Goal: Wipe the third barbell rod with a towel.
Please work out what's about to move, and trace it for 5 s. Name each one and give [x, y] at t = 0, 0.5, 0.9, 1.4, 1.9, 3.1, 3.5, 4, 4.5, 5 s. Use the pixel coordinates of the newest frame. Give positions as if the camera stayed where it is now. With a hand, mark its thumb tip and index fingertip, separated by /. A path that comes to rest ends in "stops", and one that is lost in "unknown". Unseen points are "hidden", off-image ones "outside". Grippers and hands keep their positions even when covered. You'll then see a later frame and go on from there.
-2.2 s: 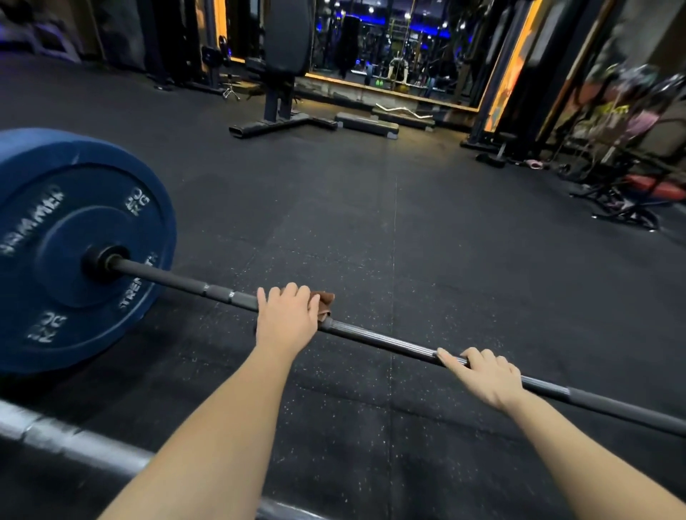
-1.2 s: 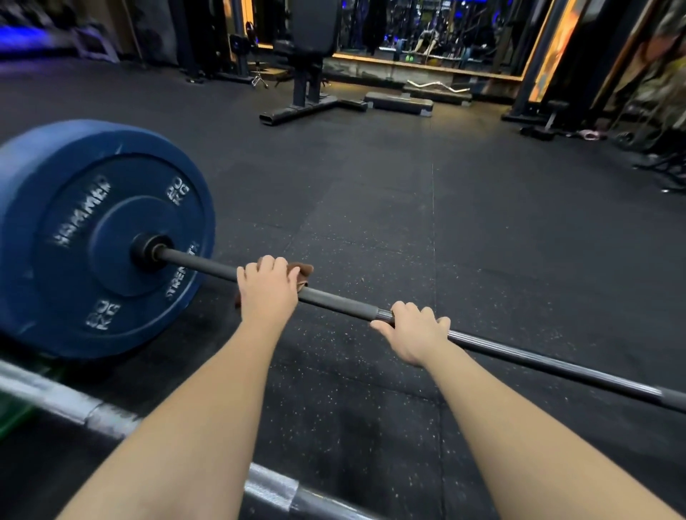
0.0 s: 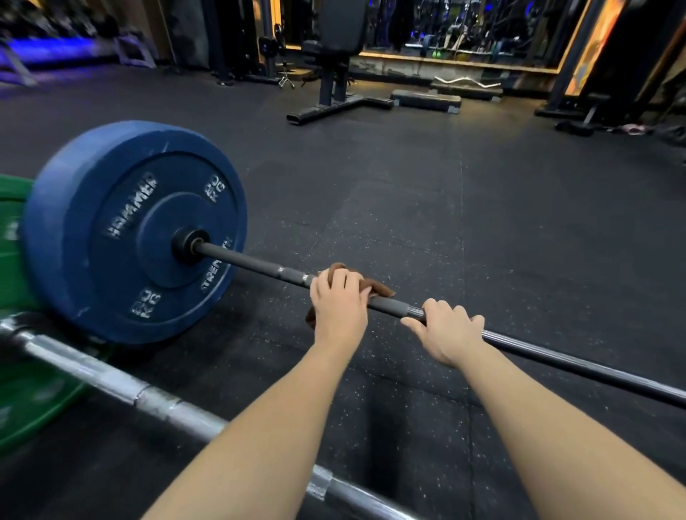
brown towel: [370, 287] [392, 296] [331, 273] [354, 283] [275, 262] [250, 253] [250, 247] [220, 245] [219, 253] [254, 289]
left hand: [362, 291]/[355, 289] [379, 297]/[374, 289] [323, 266]/[318, 263] [345, 281]/[345, 276] [264, 254]/[265, 253] [260, 276]/[257, 247] [245, 270]/[258, 247] [231, 268]/[230, 249] [210, 263]/[211, 250] [222, 264]/[224, 253]

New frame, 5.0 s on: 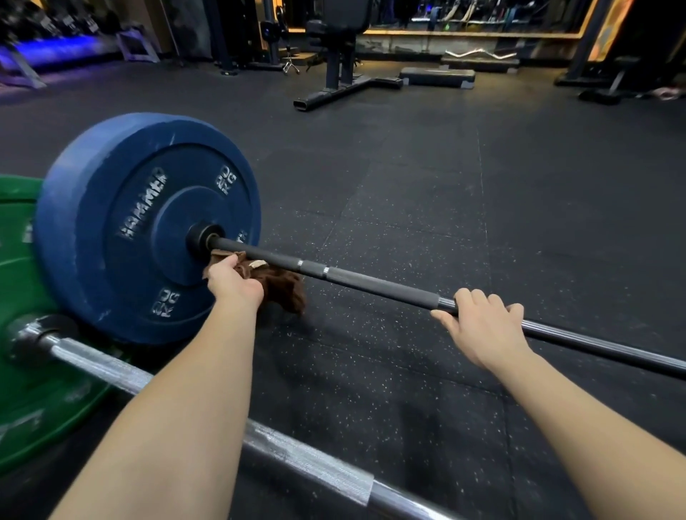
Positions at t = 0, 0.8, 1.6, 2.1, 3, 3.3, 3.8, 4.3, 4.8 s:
brown towel: [273, 283] [292, 308] [289, 308] [283, 309] [301, 311] [342, 299] [322, 303] [366, 318] [383, 315]
left hand: [240, 259]/[241, 247] [242, 254]/[272, 252] [229, 253]/[257, 255] [216, 237]/[245, 250] [235, 247]/[254, 257] [309, 260]/[322, 270] [272, 252]/[289, 259] [320, 254]/[329, 270] [359, 272]/[366, 286]

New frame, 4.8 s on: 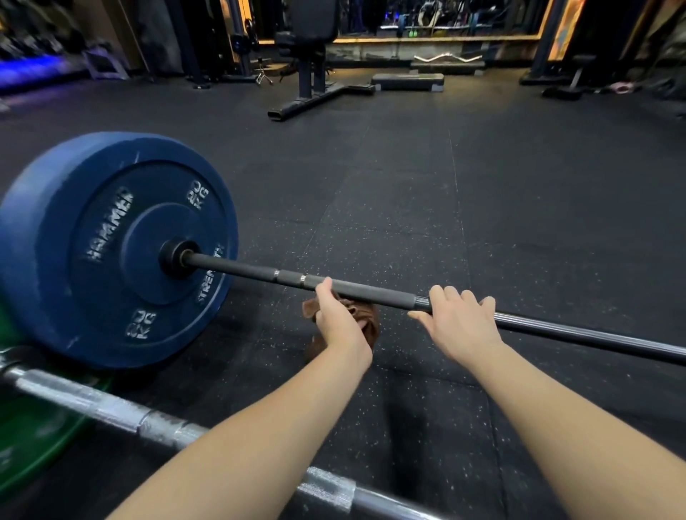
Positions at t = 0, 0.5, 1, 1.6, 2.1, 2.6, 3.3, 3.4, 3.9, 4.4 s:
brown towel: [360, 318] [319, 318] [335, 331] [389, 331] [411, 328] [440, 353] [492, 365] [492, 367] [479, 371] [558, 373]
left hand: [333, 278]/[342, 291] [278, 266]/[288, 278] [289, 263]/[301, 275] [361, 277]/[376, 292] [385, 283]/[398, 300] [398, 286]/[404, 299] [459, 282]/[443, 305] [467, 290]/[438, 309] [435, 281]/[415, 306] [514, 299]/[507, 314]
right hand: [413, 309]/[438, 305] [413, 308]/[438, 306] [412, 308]/[437, 305] [410, 314]/[436, 306] [499, 328]/[512, 318] [498, 328]/[520, 323] [628, 351]/[644, 347] [621, 351]/[637, 348] [631, 350]/[642, 343] [630, 352]/[639, 340]

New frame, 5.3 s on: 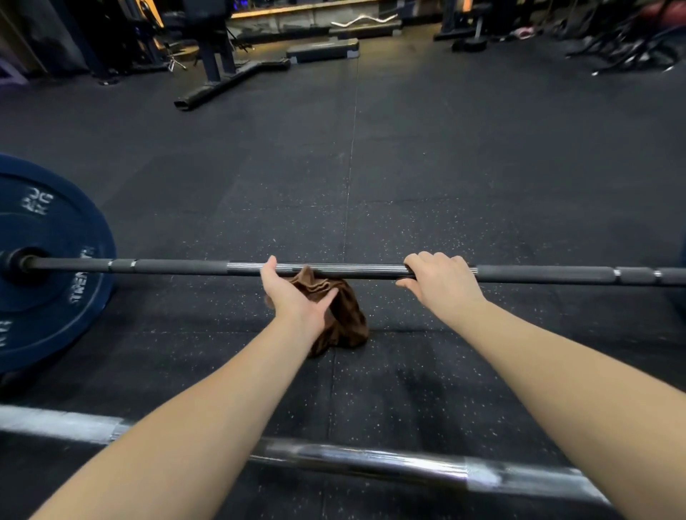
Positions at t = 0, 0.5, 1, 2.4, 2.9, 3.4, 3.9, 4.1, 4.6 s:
brown towel: [341, 315] [373, 296] [372, 292] [407, 305] [401, 305] [460, 310] [475, 316] [462, 315] [468, 317]
left hand: [285, 253]/[290, 273] [333, 251]/[357, 268] [335, 256]/[364, 272] [358, 272]/[360, 266] [358, 267]/[353, 269] stops
right hand: [399, 277]/[413, 267] [412, 287]/[433, 268] [399, 304]/[388, 294] [456, 291]/[445, 276] [435, 298]/[422, 283] [487, 302]/[477, 284] [518, 300]/[504, 287] [500, 300]/[488, 285] [514, 302]/[506, 287]

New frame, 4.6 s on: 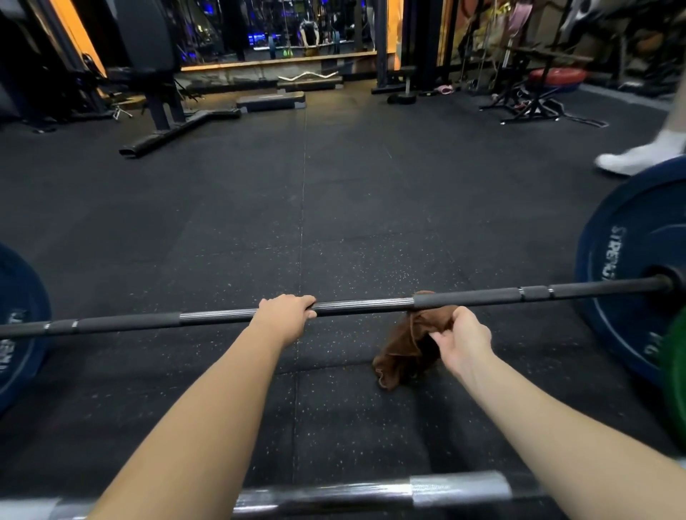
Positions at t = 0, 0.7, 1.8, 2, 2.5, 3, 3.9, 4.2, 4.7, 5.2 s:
brown towel: [409, 343] [402, 343] [406, 336] [397, 341] [425, 319] [417, 326] [429, 328] [468, 324] [478, 320] [486, 326]
left hand: [309, 306]/[305, 309] [309, 308]/[304, 310] [308, 308]/[307, 305] [308, 308]/[307, 306] [308, 308]/[308, 305] [308, 308]/[308, 305] [335, 310]/[311, 285] [417, 313]/[402, 281] [422, 319]/[398, 288] [423, 328]/[398, 286]
right hand: [445, 326]/[438, 313] [432, 323]/[429, 312] [431, 313]/[424, 314] [424, 308]/[413, 314] [444, 302]/[432, 301] [443, 309]/[448, 306] [449, 311]/[444, 307] [493, 308]/[496, 299] [496, 312]/[498, 306] [509, 312]/[510, 310]

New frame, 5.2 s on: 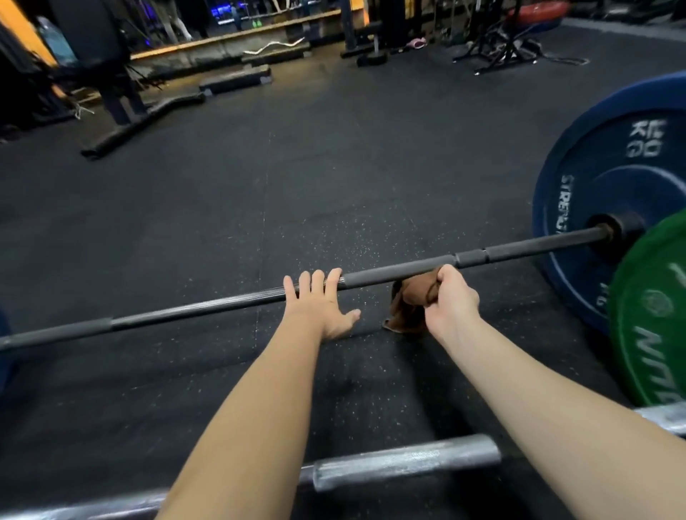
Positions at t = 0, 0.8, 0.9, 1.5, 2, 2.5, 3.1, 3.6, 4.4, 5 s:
brown towel: [414, 298] [438, 297] [462, 296] [444, 297] [430, 294] [491, 290] [459, 301] [458, 291] [473, 287] [549, 274]
left hand: [357, 306]/[333, 265] [361, 320]/[332, 265] [364, 318]/[332, 266] [366, 312]/[332, 265] stops
right hand: [437, 281]/[435, 279] [471, 269]/[470, 271] [490, 267]/[489, 266] [471, 272]/[468, 269] [451, 281]/[445, 278] [517, 268]/[514, 262] [485, 270]/[481, 266] [482, 275]/[477, 268] [496, 274]/[489, 268] [567, 267]/[567, 254]

